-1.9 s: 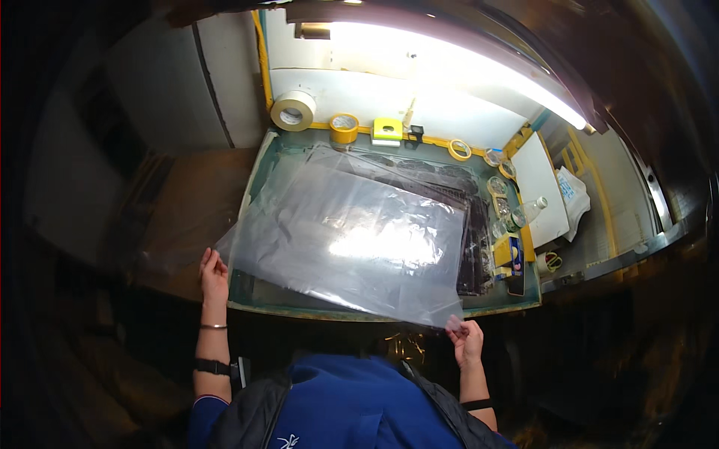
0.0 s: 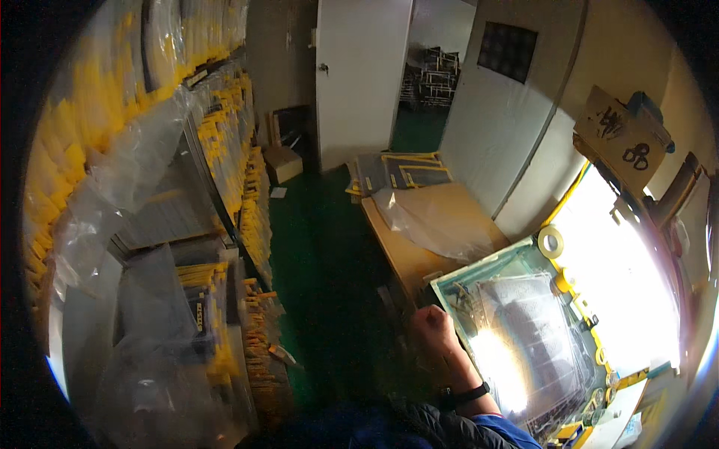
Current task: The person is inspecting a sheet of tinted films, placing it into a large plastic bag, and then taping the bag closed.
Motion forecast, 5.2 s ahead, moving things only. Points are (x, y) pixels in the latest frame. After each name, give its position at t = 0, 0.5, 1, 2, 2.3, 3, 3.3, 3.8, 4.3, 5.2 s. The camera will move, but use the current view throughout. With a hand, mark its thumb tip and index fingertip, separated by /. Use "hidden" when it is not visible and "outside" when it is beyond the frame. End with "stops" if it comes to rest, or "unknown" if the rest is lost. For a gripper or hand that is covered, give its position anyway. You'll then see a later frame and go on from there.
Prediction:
large clear plastic bag: (433, 227) (433, 227) (433, 227) (434, 225) (432, 226) (443, 182) (463, 191) (491, 195) (537, 229) (534, 316)
right hand: (418, 319)/(420, 318) (454, 347)/(455, 346) (523, 404)/(524, 402) (494, 371)/(497, 373) (490, 359)/(492, 362) (477, 226)/(451, 233) (498, 205)/(488, 201) (505, 227)/(528, 209) (559, 311)/(589, 316) (556, 428)/(551, 426)

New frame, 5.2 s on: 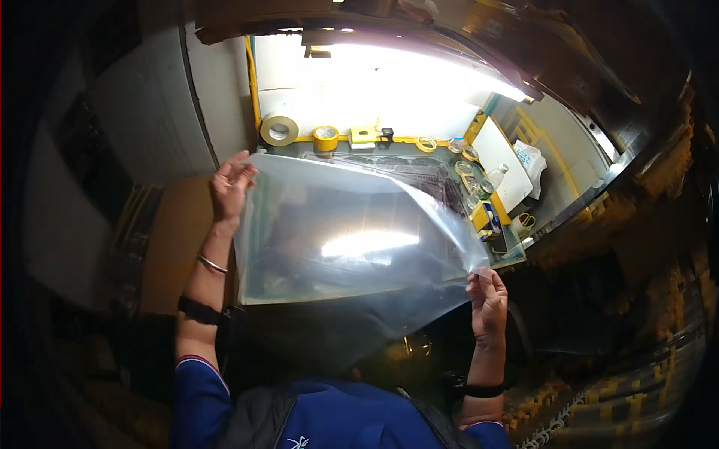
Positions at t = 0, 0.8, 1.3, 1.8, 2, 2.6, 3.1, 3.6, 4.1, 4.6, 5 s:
large clear plastic bag: (343, 258) (359, 218) (371, 259) (372, 265) (371, 264) (347, 268) (342, 268) (342, 271) (341, 268) (344, 278) (343, 287)
left hand: (251, 167)/(248, 153) (415, 167)/(432, 148) (283, 252)/(279, 228) (268, 315)/(265, 323) (268, 308)/(270, 314) (216, 284)/(220, 289) (207, 281)/(211, 285) (209, 289)/(213, 291) (225, 302)/(226, 302) (239, 307)/(239, 307) (234, 308)/(236, 303)
right hand: (486, 270)/(479, 273) (425, 333)/(424, 334) (458, 339)/(457, 335) (477, 324)/(475, 325) (486, 321)/(484, 324) (460, 338)/(459, 335) (472, 326)/(469, 326) (467, 336)/(465, 337) (453, 340)/(449, 340) (461, 349)/(459, 351) (453, 358)/(450, 360)

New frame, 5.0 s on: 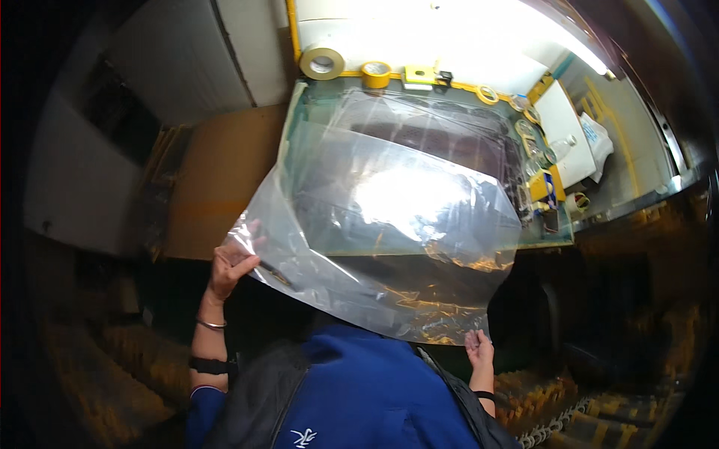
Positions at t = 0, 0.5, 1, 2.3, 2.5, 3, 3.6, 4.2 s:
large clear plastic bag: (382, 238) (375, 256) (425, 205) (417, 185) (418, 188) (427, 193) (372, 168) (372, 166)
tinted film sheets with black shapes: (402, 180) (402, 180) (402, 180) (402, 180) (402, 180) (402, 180) (402, 180) (418, 177)
left hand: (256, 261)/(258, 255) (169, 229)/(180, 250) (115, 125)/(142, 102) (347, 154)/(344, 147) (377, 188)/(377, 184) (468, 291)/(472, 260) (326, 198)/(331, 200) (329, 205)/(334, 207)
right hand: (481, 330)/(477, 332) (534, 328)/(528, 332) (613, 268)/(606, 251) (521, 258)/(526, 257) (496, 275)/(493, 273) (482, 278)/(475, 282) (499, 255)/(492, 258) (489, 202)/(475, 206)

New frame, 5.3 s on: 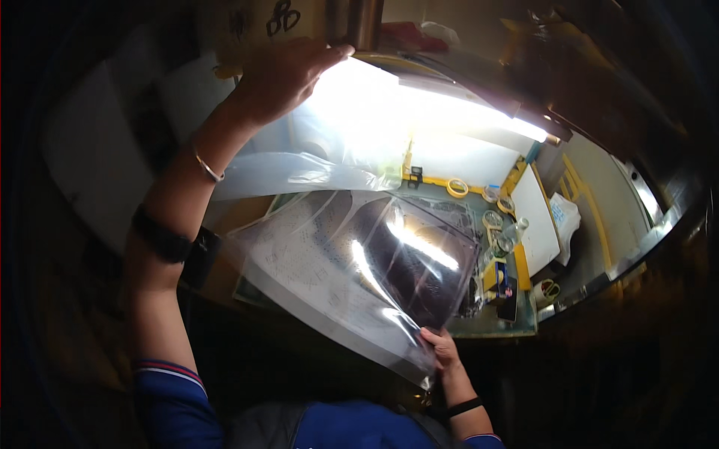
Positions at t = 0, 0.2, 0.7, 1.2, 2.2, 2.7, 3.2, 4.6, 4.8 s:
large clear plastic bag: (309, 146) (282, 181) (294, 217) (282, 217) (304, 254) (297, 223) (309, 204) (207, 295) (207, 295)
tinted film sheets with black shapes: (365, 269) (382, 307) (412, 373) (465, 419) (436, 344) (439, 337) (429, 339) (362, 219) (363, 228)
left hand: (325, 72)/(352, 56) (355, 192)/(377, 187) (314, 263)/(327, 259) (353, 189)/(357, 191) (268, 251)/(246, 251) (287, 197)/(289, 198) (319, 220)/(325, 228) (261, 213)/(258, 207) (258, 216)/(258, 211)
right hand: (423, 332)/(422, 324) (445, 382)/(446, 370) outside outside outside outside outside (450, 281)/(454, 276) (453, 291)/(455, 284)

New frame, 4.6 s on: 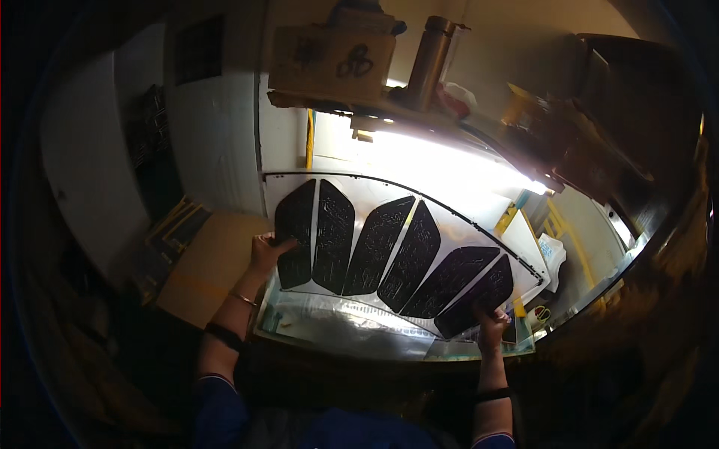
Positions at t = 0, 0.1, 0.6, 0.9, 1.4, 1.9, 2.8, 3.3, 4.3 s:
large clear plastic bag: (343, 320) (343, 320) (343, 320) (343, 320) (343, 320) (343, 320) (343, 320) (404, 294) (421, 294)
tinted film sheets with black shapes: (388, 256) (390, 265) (389, 280) (376, 323) (366, 334) (351, 339) (403, 316) (500, 341) (484, 332)
left hand: (292, 246)/(285, 240) (292, 250)/(290, 244) (312, 206)/(304, 180) (325, 339)/(314, 324) (316, 386)/(314, 381) (287, 382)/(286, 376) (382, 383)/(383, 376) (423, 376)/(422, 344) (389, 349)/(378, 338)
right hand: (473, 307)/(475, 302) (474, 316)/(476, 310) (450, 336)/(447, 332) (415, 372)/(413, 372) (397, 383)/(393, 380) (416, 371)/(411, 370) (432, 370)/(438, 374) (506, 432)/(507, 434) (497, 422)/(498, 425)

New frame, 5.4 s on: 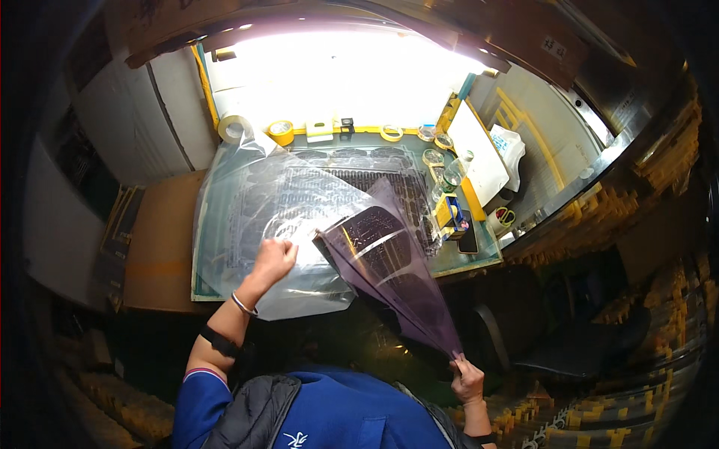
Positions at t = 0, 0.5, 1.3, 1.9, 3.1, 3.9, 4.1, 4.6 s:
large clear plastic bag: (286, 224) (284, 214) (233, 247) (231, 239) (237, 259) (322, 273) stops
tinted film sheets with black shapes: (388, 264) (361, 273) (341, 269) (317, 253) (279, 253) (303, 277) (301, 275) (297, 268)
left hand: (298, 248)/(292, 256) (275, 189)/(270, 195) (309, 234)/(317, 225) (268, 220)/(273, 208) (328, 302)/(344, 285) (332, 315)/(342, 309) (335, 323)/(345, 316) (340, 323)/(347, 319)
right hand: (454, 365)/(455, 361) (459, 371)/(454, 364) (435, 328)/(430, 325) (416, 320)/(411, 318) (335, 311)/(334, 274) (377, 319)/(375, 321) (374, 321)/(371, 323) (355, 317)/(355, 312)

